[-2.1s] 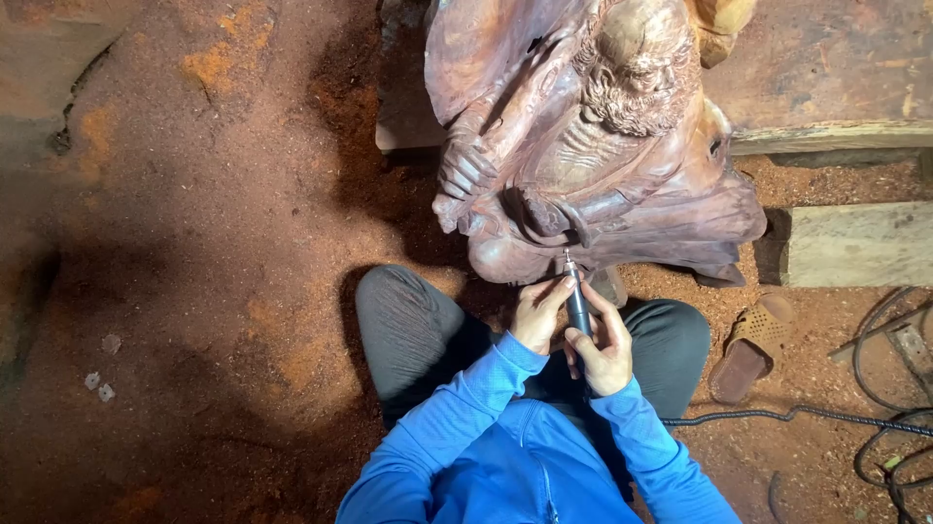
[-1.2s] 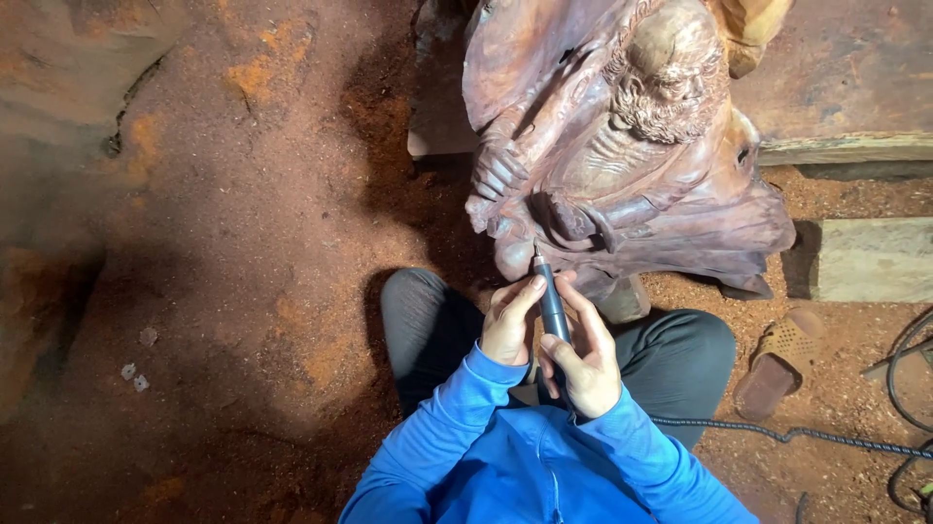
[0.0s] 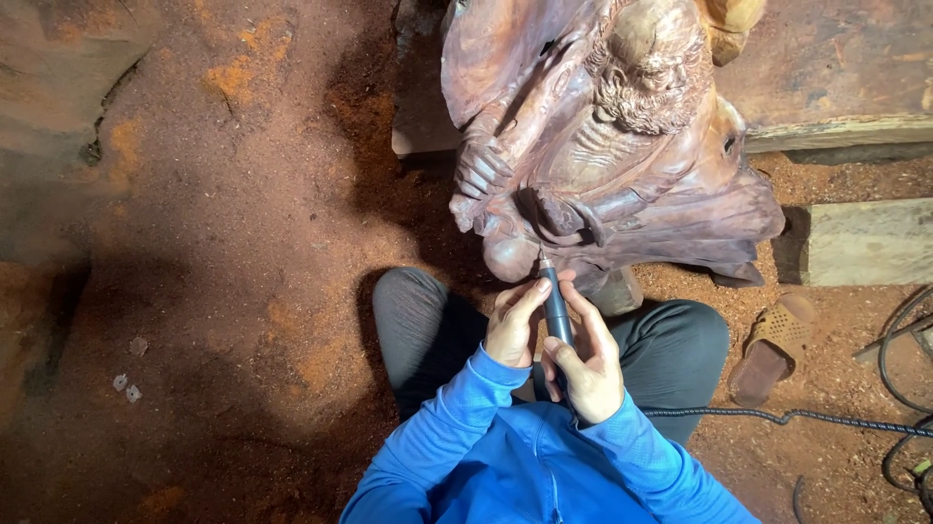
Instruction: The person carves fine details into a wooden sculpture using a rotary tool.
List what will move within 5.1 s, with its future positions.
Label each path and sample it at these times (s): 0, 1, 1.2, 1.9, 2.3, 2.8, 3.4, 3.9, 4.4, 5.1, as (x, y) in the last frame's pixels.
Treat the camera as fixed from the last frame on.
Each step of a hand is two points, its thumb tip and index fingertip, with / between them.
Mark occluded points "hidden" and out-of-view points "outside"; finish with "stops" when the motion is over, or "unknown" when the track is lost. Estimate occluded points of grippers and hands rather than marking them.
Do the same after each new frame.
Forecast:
black corded rotary tool: (558, 322) (588, 320) (573, 312) (558, 308) (578, 318) (593, 342) (580, 310) stops
left hand: (555, 283)/(563, 283) (569, 290)/(578, 280) (554, 274)/(562, 268) (538, 261)/(548, 279) (550, 289)/(569, 273) (567, 312)/(583, 295) (551, 262)/(570, 258) (548, 265)/(569, 260) (552, 264)/(569, 262) (557, 264)/(571, 264)
right hand: (551, 340)/(565, 283) (584, 349)/(578, 294) (570, 335)/(557, 279) (557, 325)/(545, 271) (580, 348)/(572, 291) (594, 374)/(590, 323) (571, 332)/(560, 277) stops

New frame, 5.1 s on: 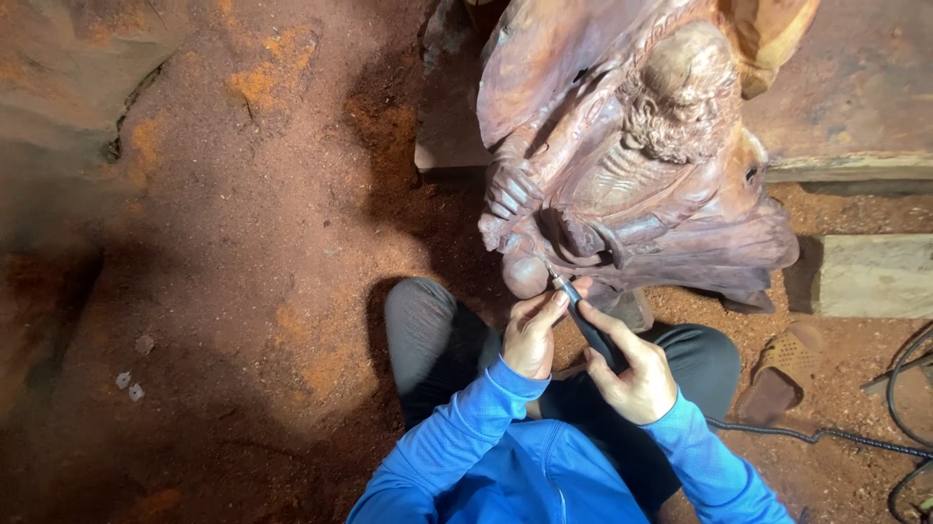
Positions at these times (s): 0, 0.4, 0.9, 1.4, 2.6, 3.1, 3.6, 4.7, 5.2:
left hand: (571, 289)/(585, 290) (570, 292)/(583, 290) (570, 296)/(584, 289) (571, 300)/(584, 293) (573, 300)/(585, 293) (586, 318)/(596, 310) (577, 306)/(591, 300) (585, 300)/(597, 296) (579, 294)/(589, 287)
right hand: (586, 352)/(577, 306) (585, 351)/(575, 309) (588, 350)/(579, 313) (589, 352)/(582, 318) (593, 351)/(585, 319) (602, 364)/(598, 332) (595, 349)/(587, 318) (597, 340)/(590, 311) (596, 338)/(586, 311)

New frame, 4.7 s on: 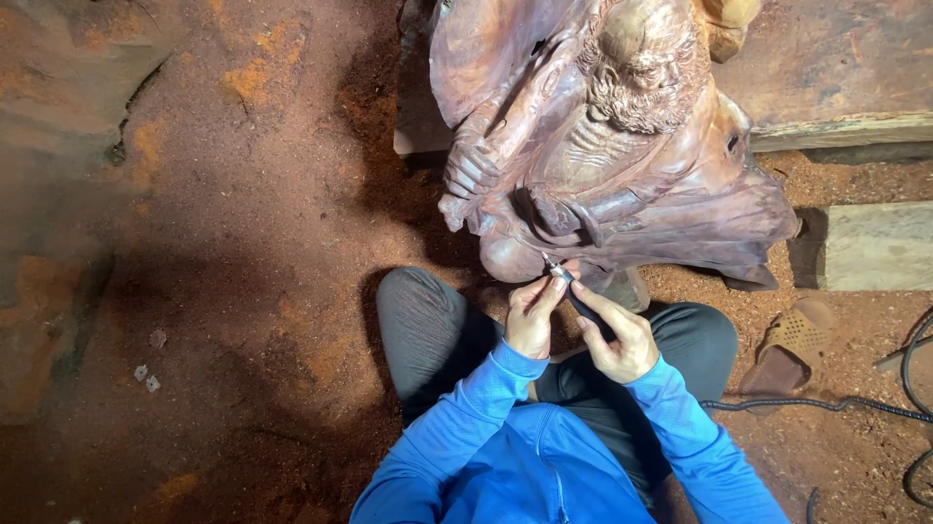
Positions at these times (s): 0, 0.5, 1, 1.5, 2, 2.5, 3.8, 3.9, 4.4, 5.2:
black corded rotary tool: (588, 309) (585, 307) (589, 305) (593, 304) (597, 305) (563, 317) (566, 320) (563, 320) (570, 320) (591, 292)
left hand: (567, 277)/(581, 272) (560, 271)/(572, 263) (566, 274)/(574, 266) (572, 275)/(579, 266) (580, 274)/(588, 268) (545, 276)/(558, 269) (557, 280)/(565, 278) (553, 279)/(562, 279) (571, 286)/(579, 286) (576, 264)/(577, 256)
right hand: (581, 317)/(572, 288) (578, 315)/(565, 288) (584, 313)/(574, 286) (589, 315)/(581, 289) (594, 316)/(585, 289) (559, 333)/(554, 291) (555, 336)/(559, 298) (551, 334)/(554, 295) (562, 334)/(573, 298) (591, 307)/(577, 277)

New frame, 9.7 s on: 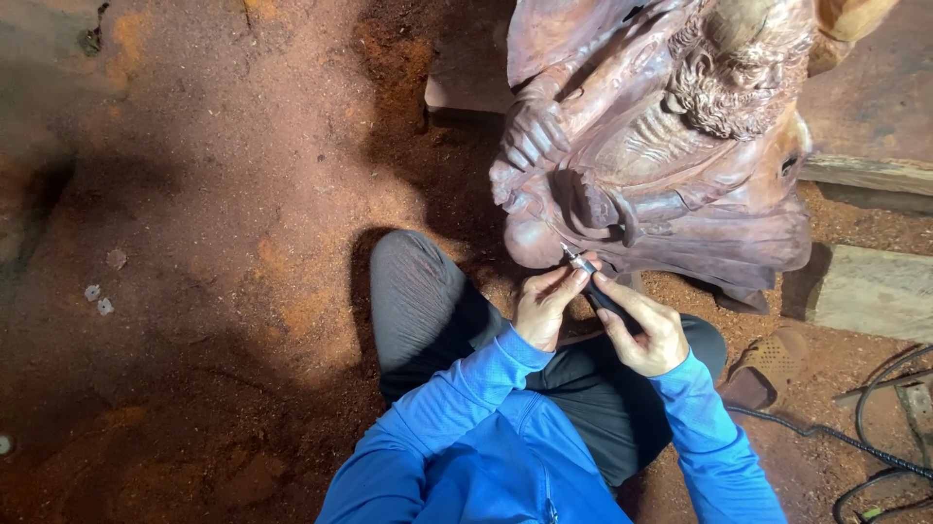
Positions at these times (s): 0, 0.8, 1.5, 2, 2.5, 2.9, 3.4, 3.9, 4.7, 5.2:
black corded rotary tool: (606, 301) (617, 300) (618, 298) (621, 298) (622, 306) (618, 299) (616, 298) (622, 300) (580, 313) (583, 315)
right hand: (602, 311)/(595, 281) (612, 309)/(603, 281) (614, 307)/(604, 280) (617, 308)/(609, 281) (618, 315)/(610, 288) (609, 308)/(601, 279) (613, 309)/(603, 280) (618, 310)/(608, 283) (568, 331)/(582, 285) (568, 331)/(587, 287)

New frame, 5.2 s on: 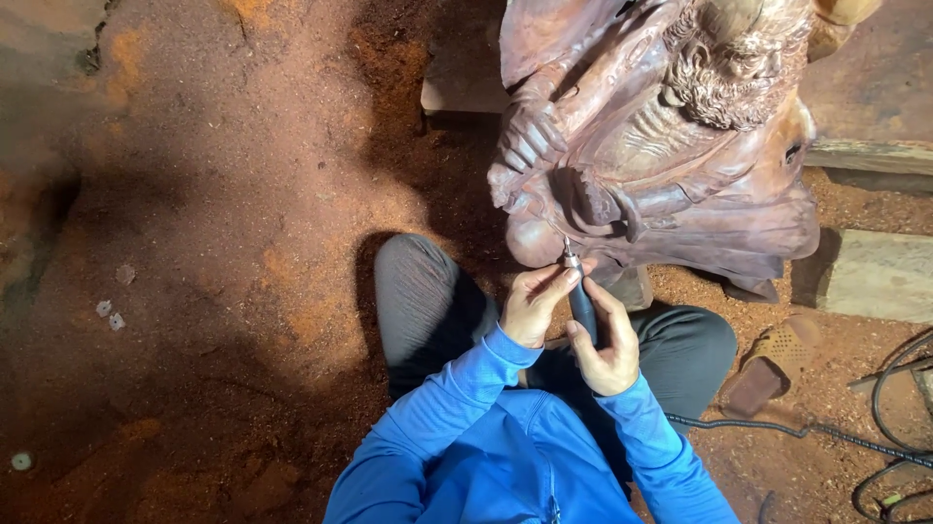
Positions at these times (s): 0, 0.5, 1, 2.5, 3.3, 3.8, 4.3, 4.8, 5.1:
black corded rotary tool: (582, 306) (585, 328) (594, 340) (627, 285) (613, 294) (609, 301) (607, 316) (602, 332) (585, 317)
left hand: (587, 266)/(594, 267) (594, 297)/(597, 291) (575, 316)/(593, 301) (561, 240)/(584, 238) (555, 234)/(584, 230) (548, 233)/(578, 232) (560, 253)/(588, 249) (558, 268)/(592, 253) (554, 253)/(585, 251)
right hand: (568, 322)/(585, 278) (574, 338)/(594, 301) (588, 365)/(596, 317) (594, 285)/(587, 258) (577, 293)/(569, 264) (572, 293)/(563, 269) (578, 337)/(575, 282) (571, 339)/(575, 303) (553, 322)/(554, 286)

